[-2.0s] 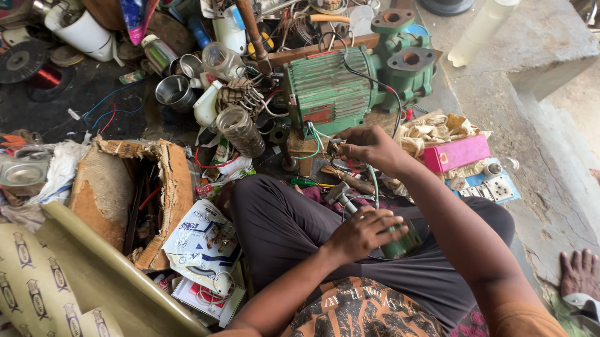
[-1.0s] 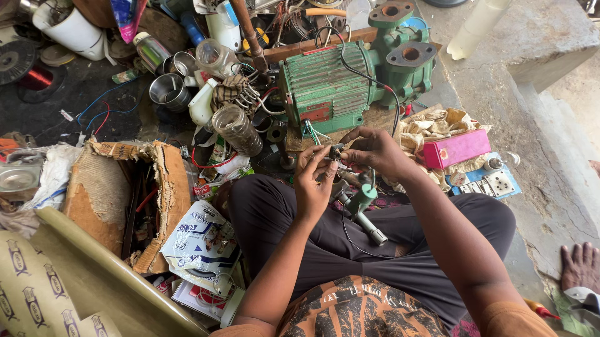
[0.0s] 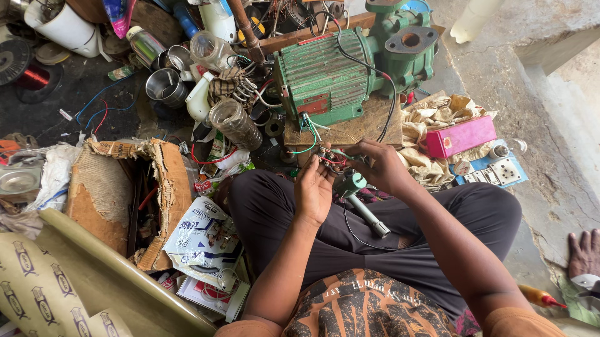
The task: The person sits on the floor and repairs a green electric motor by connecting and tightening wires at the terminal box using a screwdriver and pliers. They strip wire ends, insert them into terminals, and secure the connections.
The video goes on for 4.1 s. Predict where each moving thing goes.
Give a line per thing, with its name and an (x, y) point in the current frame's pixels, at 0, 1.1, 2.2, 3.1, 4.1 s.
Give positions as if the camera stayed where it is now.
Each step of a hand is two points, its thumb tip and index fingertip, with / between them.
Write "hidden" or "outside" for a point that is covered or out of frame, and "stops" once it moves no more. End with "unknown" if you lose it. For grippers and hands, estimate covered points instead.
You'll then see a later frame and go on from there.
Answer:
left hand: (313, 158)/(322, 145) (320, 141)/(328, 138) (336, 162)/(328, 147) (325, 140)/(322, 126) (307, 145)/(286, 136)
right hand: (348, 165)/(346, 152) (338, 157)/(345, 137) (343, 152)/(340, 143) (351, 167)/(349, 159) (318, 120)/(315, 109)

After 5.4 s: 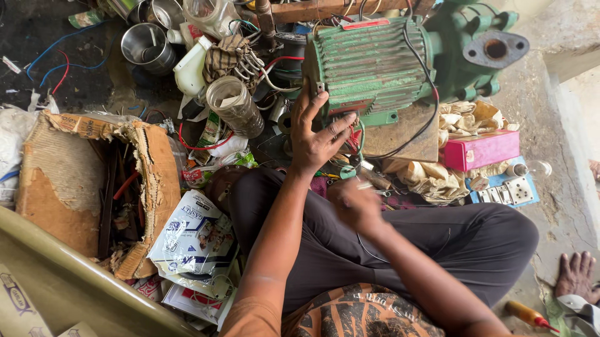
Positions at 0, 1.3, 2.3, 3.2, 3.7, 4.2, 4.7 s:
green electric pump motor: (394, 64) (411, 75) (402, 78) stops
green-handled screwdriver with yellow shaft: hidden (409, 239) (384, 191) (378, 195) (371, 191) (366, 190) (363, 192)
right hand: (332, 195)/(334, 187) (427, 252)/(443, 251) (384, 212)/(391, 195) (378, 201)/(381, 192) (379, 203)/(379, 203) (373, 203)/(366, 211) (378, 200)/(359, 209)

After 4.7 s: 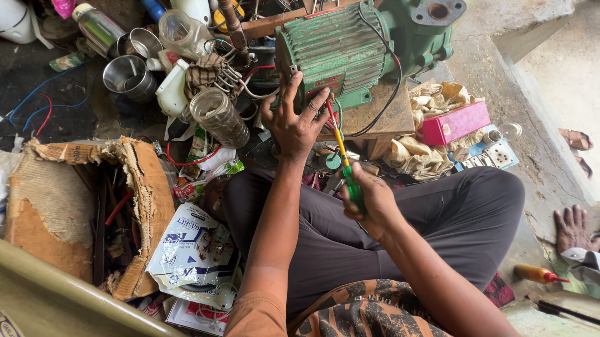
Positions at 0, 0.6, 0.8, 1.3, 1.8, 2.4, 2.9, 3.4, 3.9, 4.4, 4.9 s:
green-handled screwdriver with yellow shaft: (345, 162) (353, 157) (352, 161) (347, 161) (352, 157) (363, 155) (361, 157) (360, 151) (351, 154) (365, 183) (364, 211)
green lead wire: hidden hidden hidden hidden hidden hidden hidden hidden hidden (311, 122) (303, 132)
left hand: (328, 107)/(327, 90) (329, 107)/(327, 91) (329, 108)/(327, 90) (328, 108)/(327, 91) (328, 108)/(326, 91) (328, 107)/(327, 91) (328, 107)/(327, 91) (328, 107)/(327, 89) (326, 108)/(325, 91) (310, 110)/(297, 97) (296, 140)/(294, 133)
right hand: (359, 166)/(344, 179) (368, 156)/(345, 171) (364, 165)/(353, 173) (361, 162)/(341, 177) (366, 156)/(343, 168) (368, 160)/(370, 145) (358, 167)/(360, 152) (360, 160)/(356, 150) (348, 165)/(352, 149) (367, 199)/(366, 185) (367, 221)/(371, 212)

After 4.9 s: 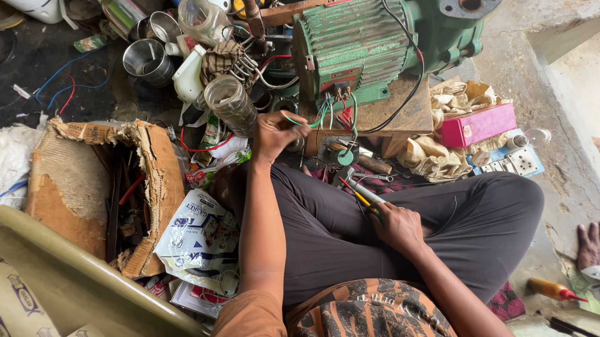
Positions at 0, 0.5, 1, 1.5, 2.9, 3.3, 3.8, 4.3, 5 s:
left hand: (307, 130)/(305, 123) (267, 113)/(277, 105) (277, 123)/(275, 120) (247, 136)/(273, 147) (363, 158)/(349, 148) (355, 147)/(341, 131) (312, 143)/(306, 129) (294, 145)/(310, 133) (270, 155)/(285, 149)

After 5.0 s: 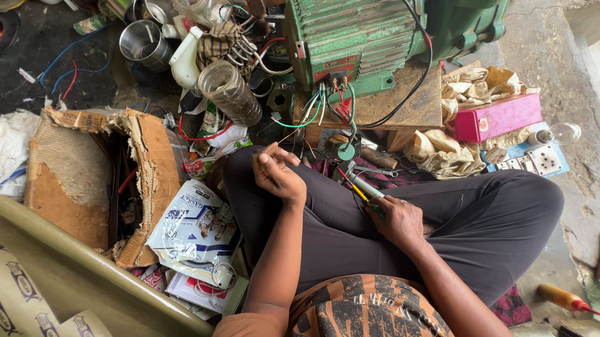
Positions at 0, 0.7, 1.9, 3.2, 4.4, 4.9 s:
green-handled screwdriver with yellow shaft: (367, 201) (366, 201) (366, 203) (369, 200) (372, 201) (360, 188)
white lead wires: (322, 110) (322, 110) (326, 113) stops
left hand: (260, 156)/(277, 149) (336, 146)/(335, 139) (328, 134)/(328, 127) (348, 171)/(351, 163) (309, 143)/(305, 133) (332, 161)/(301, 129)
right hand: (369, 211)/(372, 203) (369, 210)/(373, 202) (371, 212)/(374, 204) (372, 211)/(376, 203) (372, 209)/(377, 202) (352, 184)/(355, 173)

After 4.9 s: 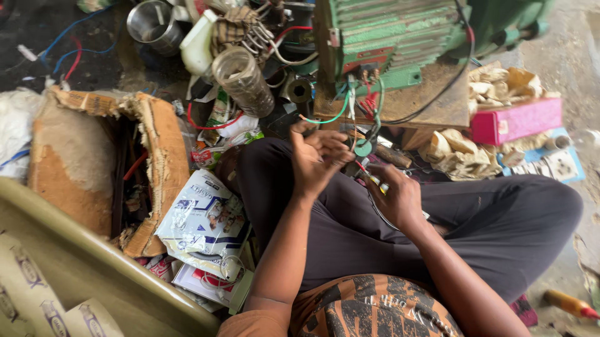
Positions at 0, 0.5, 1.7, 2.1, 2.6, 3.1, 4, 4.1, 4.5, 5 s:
green-handled screwdriver with yellow shaft: (380, 184) hidden (385, 197) stops
white lead wires: (352, 106) (355, 106) (360, 103) (365, 103) (359, 104) (359, 104) (358, 106) (360, 105) (359, 101) (352, 97)
left hand: (351, 155)/(319, 121) (348, 124)/(314, 90) (367, 128)/(371, 126) (377, 128)/(382, 123) (349, 120)/(351, 126) (304, 110)/(300, 110) (352, 115)/(357, 108) (358, 114)/(363, 109) (363, 109)/(369, 108) (359, 108)/(362, 106)
right hand: (366, 180)/(370, 170) (366, 137)/(365, 122) (371, 135)/(376, 118) (378, 137)/(385, 123) (390, 141)/(390, 132) (391, 141)/(387, 136) (371, 150)/(366, 131) (370, 147)/(365, 128) (383, 140)/(379, 122) (369, 127)/(370, 118)

